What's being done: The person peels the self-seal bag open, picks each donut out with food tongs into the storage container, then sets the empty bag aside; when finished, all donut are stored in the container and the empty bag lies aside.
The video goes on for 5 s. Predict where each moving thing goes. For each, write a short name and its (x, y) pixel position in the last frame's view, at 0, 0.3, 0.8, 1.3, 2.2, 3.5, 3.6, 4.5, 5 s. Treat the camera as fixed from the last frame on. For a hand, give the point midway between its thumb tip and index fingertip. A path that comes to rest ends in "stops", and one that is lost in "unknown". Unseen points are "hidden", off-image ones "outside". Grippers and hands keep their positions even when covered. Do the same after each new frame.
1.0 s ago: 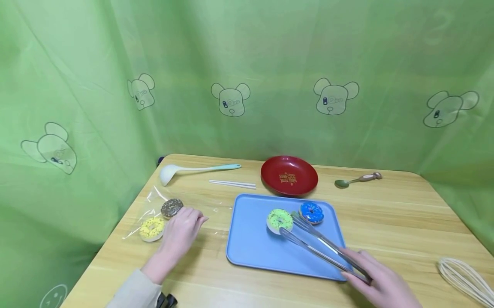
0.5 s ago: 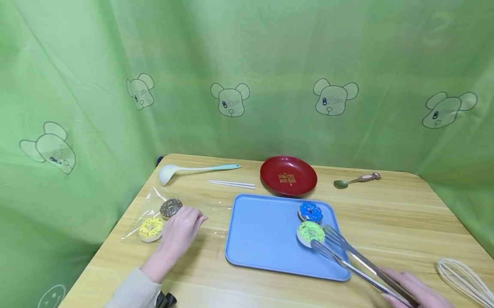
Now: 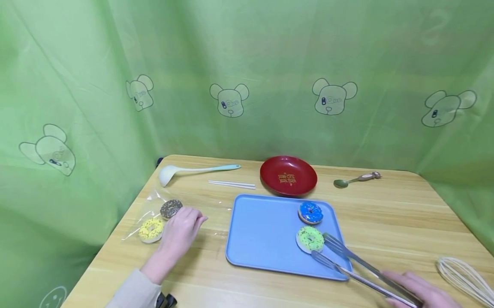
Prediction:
metal food tongs: (363, 271) (371, 275) (338, 258) (285, 239) (235, 233) (203, 219) (202, 219) (211, 226) (237, 234)
chocolate sprinkled donut: (171, 209) (171, 209) (171, 209) (171, 209) (171, 209) (171, 209) (171, 209) (176, 212) (205, 218)
right hand: (391, 284) (398, 284) (366, 268) (311, 248) (259, 237) (222, 224) (221, 224) (233, 229) (262, 240)

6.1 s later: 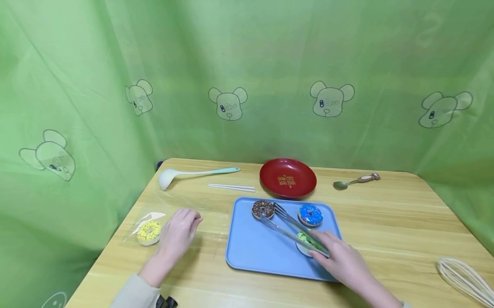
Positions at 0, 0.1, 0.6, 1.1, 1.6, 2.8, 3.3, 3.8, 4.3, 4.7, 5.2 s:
metal food tongs: (295, 230) (295, 230) (299, 233) (285, 228) (256, 233) (208, 236) (200, 237) (197, 236) (197, 236) (205, 236) (220, 236)
yellow frosted donut: (149, 232) (149, 232) (149, 232) (149, 232) (149, 232) (149, 232) (149, 232) (149, 232) (148, 232) (161, 230) (180, 222)
right hand: (320, 240) (319, 239) (325, 239) (309, 236) (281, 239) (230, 237) (217, 237) (212, 237) (214, 237) (228, 237) (247, 239)

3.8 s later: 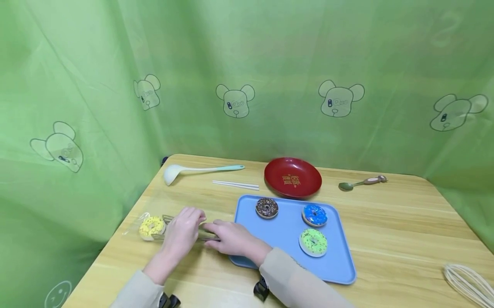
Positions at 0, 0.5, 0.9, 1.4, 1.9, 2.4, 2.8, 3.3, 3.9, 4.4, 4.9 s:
metal food tongs: (201, 233) (201, 233) (209, 233) (224, 234) (237, 227) (256, 229) (276, 235) (304, 255) (307, 261) (307, 262) (312, 266)
yellow frosted donut: (152, 228) (153, 227) (166, 226) (185, 218) (202, 211) (219, 210) (236, 213) (257, 227) (261, 234) stops
right hand: (216, 234) (217, 233) (232, 235) (250, 238) (263, 232) (282, 235) (304, 245) (328, 264) (331, 269) (331, 271) (338, 275)

